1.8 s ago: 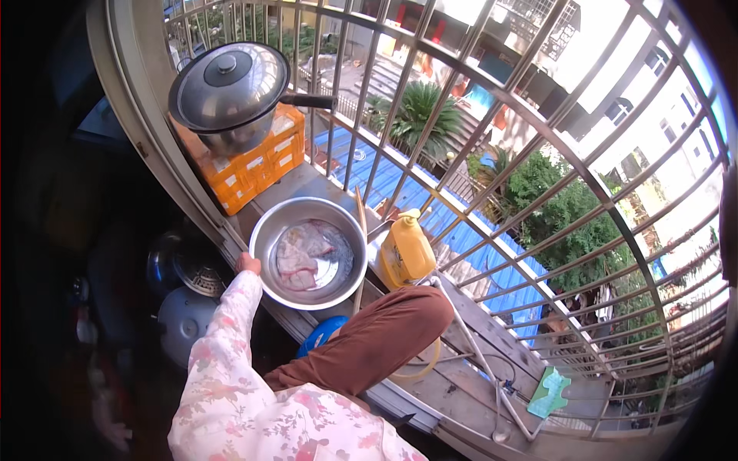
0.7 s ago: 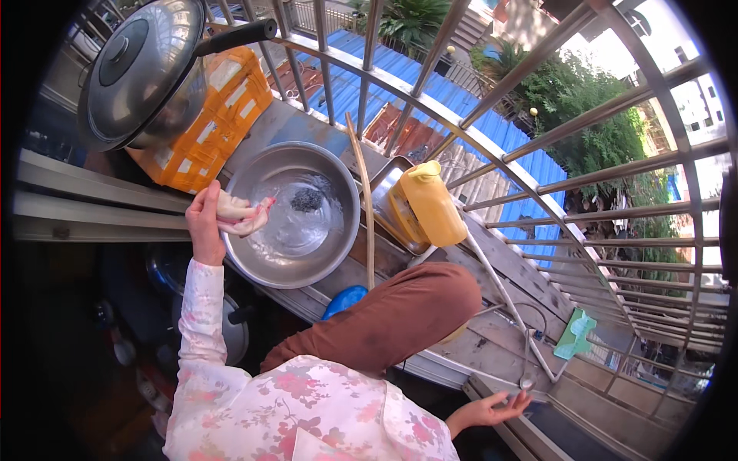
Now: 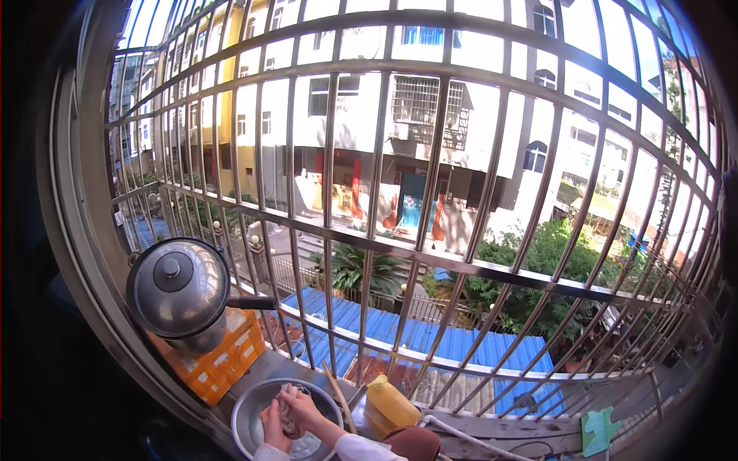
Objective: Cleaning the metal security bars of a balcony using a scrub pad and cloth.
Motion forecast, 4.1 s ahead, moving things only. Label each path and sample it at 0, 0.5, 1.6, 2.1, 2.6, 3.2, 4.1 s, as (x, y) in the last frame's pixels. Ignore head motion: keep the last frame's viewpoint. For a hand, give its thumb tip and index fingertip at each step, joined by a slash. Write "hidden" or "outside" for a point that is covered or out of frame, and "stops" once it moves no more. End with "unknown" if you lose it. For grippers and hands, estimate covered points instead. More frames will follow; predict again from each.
pink and white cloth: (287, 415) (293, 429) (288, 440) (294, 441) (295, 432) stops
steel wool scrub pad: (302, 411) (302, 411) (302, 411) (302, 411) (294, 410) (298, 402) (347, 395)
left hand: (272, 400)/(282, 395) (304, 418)/(309, 415) (286, 422)/(279, 417) (294, 439)/(293, 437) (293, 427)/(292, 415) (285, 410)/(292, 408) (338, 385)/(348, 389)
right hand: (279, 391)/(276, 393) (281, 399)/(285, 404) (295, 421)/(303, 418) (366, 382)/(374, 379) (398, 382)/(404, 380) (310, 413)/(315, 400) (386, 365)/(392, 371)

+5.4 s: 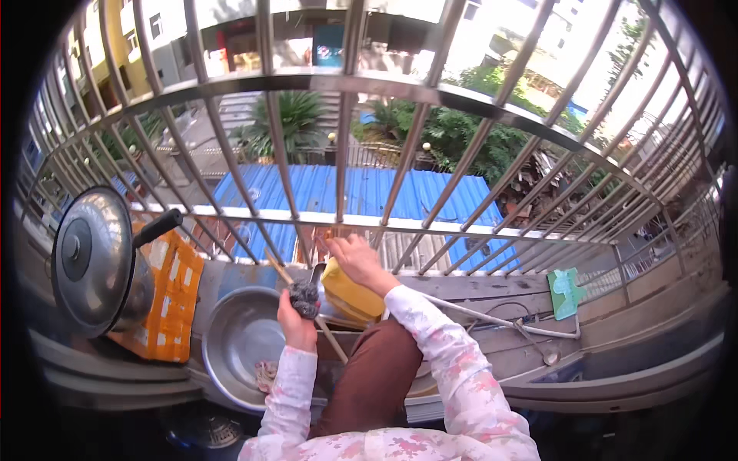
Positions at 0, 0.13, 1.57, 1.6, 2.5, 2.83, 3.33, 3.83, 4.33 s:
steel wool scrub pad: (303, 297) (311, 284) (504, 96) (505, 92) (529, 101) (642, 40) (606, 45) (624, 13) (555, 114)
left hand: (283, 291)/(295, 283) (300, 282)/(295, 271) (451, 102)/(422, 89) (449, 105)/(420, 89) (453, 117)/(438, 87) (465, 135)/(428, 90) (471, 123)/(422, 88) (476, 134)/(426, 95) (472, 129)/(424, 90)
right hand: (328, 252)/(329, 244) (327, 251)/(326, 235) (490, 79)/(502, 91) (492, 75)/(504, 85) (505, 94)/(509, 111) (610, 5)/(630, 42) (583, 40)/(579, 61) outside (540, 110)/(542, 123)

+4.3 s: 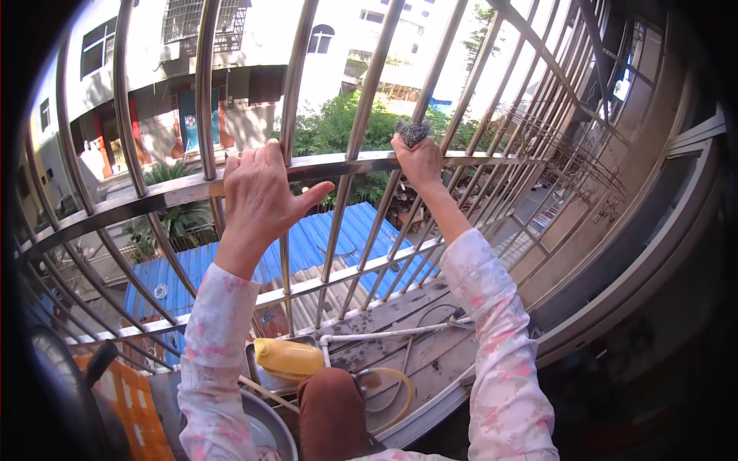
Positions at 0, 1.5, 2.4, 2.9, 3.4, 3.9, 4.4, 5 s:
steel wool scrub pad: (412, 133) (489, 42) (447, 141) (333, 134) (213, 143) (227, 1) (226, 143) outside
left hand: (330, 188)/(279, 166) (327, 198)/(270, 168) (274, 210)/(251, 160) (133, 209)/(108, 188) (182, 215)/(140, 188) (180, 220)/(139, 181) (159, 229)/(133, 187) (181, 220)/(145, 190)
right hand: (395, 137)/(401, 146) (471, 40)/(471, 53) (427, 134)/(433, 137) outside (195, 164)/(208, 155) (203, 22)/(206, 51) (210, 160)/(227, 121) (125, 0)/(139, 11)

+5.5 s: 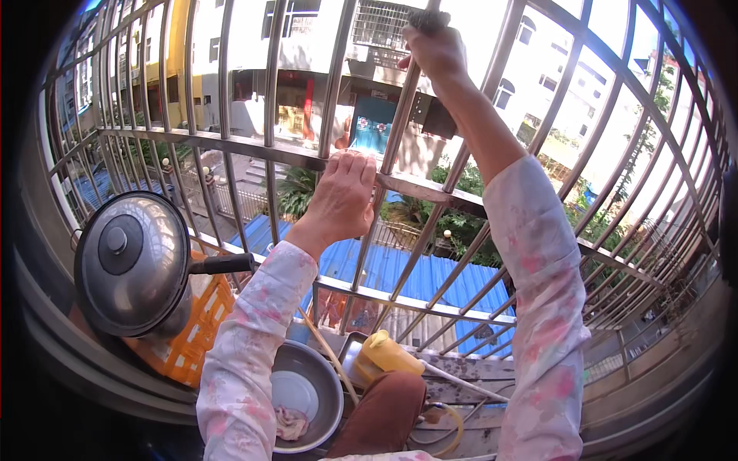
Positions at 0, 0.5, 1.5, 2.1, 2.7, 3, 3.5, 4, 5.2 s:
steel wool scrub pad: (428, 22) (400, 100) outside (354, 5) (313, 149) (316, 154) (388, 190) (398, 165) (420, 194)
left hand: (368, 201)/(373, 155) (320, 168)/(304, 139) (343, 169)/(314, 160) (311, 169)/(295, 124) (293, 143)/(286, 120) (317, 176)/(302, 144) (335, 197)/(333, 184) (335, 135)/(326, 140) (311, 142)/(305, 138)
right hand: (405, 33)/(407, 40) (380, 114)/(384, 119) outside/(330, 4) (331, 24)/(337, 32) (325, 147)/(344, 120) (330, 167)/(340, 145) (399, 193)/(396, 173) (393, 176)/(405, 156) (423, 206)/(418, 198)

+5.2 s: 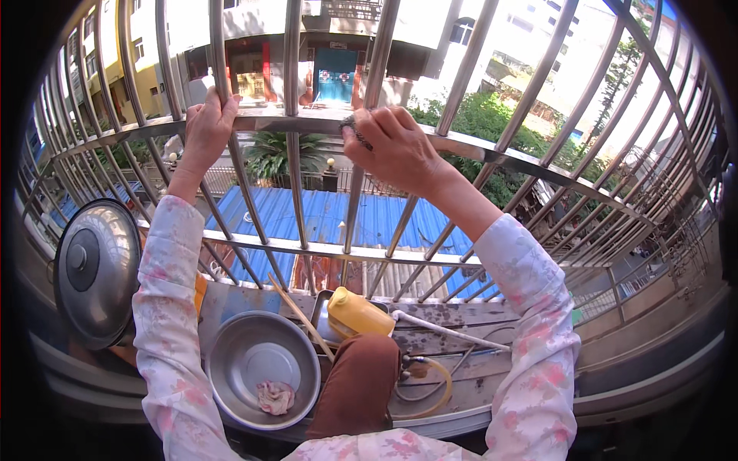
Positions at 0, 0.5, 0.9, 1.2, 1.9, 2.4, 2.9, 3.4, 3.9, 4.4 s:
steel wool scrub pad: (355, 131) (392, 136) (422, 142) (438, 150) (490, 162) (335, 132) (224, 123) (322, 128) (255, 117) (307, 158)
left hand: (233, 99)/(229, 97) (238, 97)/(233, 94) (240, 92)/(235, 89) (234, 96)/(228, 91) (235, 97)/(230, 95) (242, 99)/(232, 99) (216, 88)/(225, 93) (181, 85)/(199, 109) (176, 80)/(181, 104) (185, 84)/(189, 96)
right hand: (362, 145)/(351, 136) (354, 144)/(353, 145) (424, 153)/(428, 157) (436, 153)/(437, 156) (485, 164)/(483, 164) (338, 137)/(338, 138) (240, 136)/(236, 132) (326, 134)/(320, 128) (265, 126)/(250, 121) (306, 162)/(293, 155)

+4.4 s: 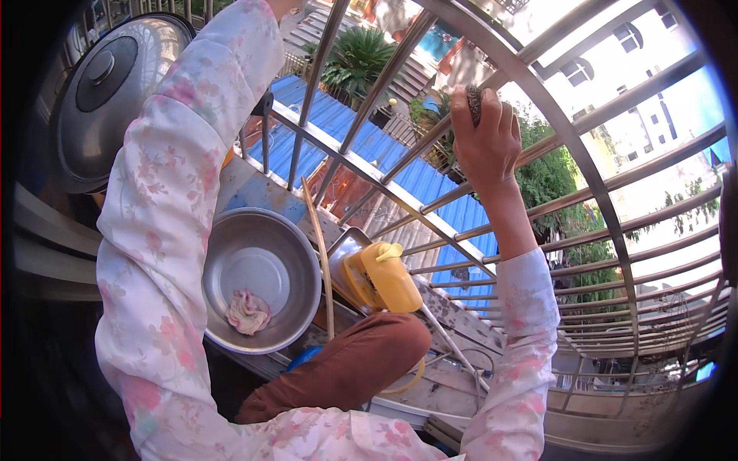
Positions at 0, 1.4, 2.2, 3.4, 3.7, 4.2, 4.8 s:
steel wool scrub pad: (474, 104) (384, 208) (474, 97) (394, 168) (477, 82) (394, 171) (560, 192)
left hand: outside (375, 191)/(381, 183) (369, 102)/(367, 91) (528, 50)/(493, 47) (542, 61)/(490, 46) (540, 82)/(469, 54) (541, 82)/(476, 53)
right hand: (466, 105)/(464, 91) (400, 220)/(398, 207) (486, 105)/(495, 98) (384, 153)/(391, 163) (472, 57)/(473, 60) (382, 155)/(391, 163) (567, 189)/(573, 189)

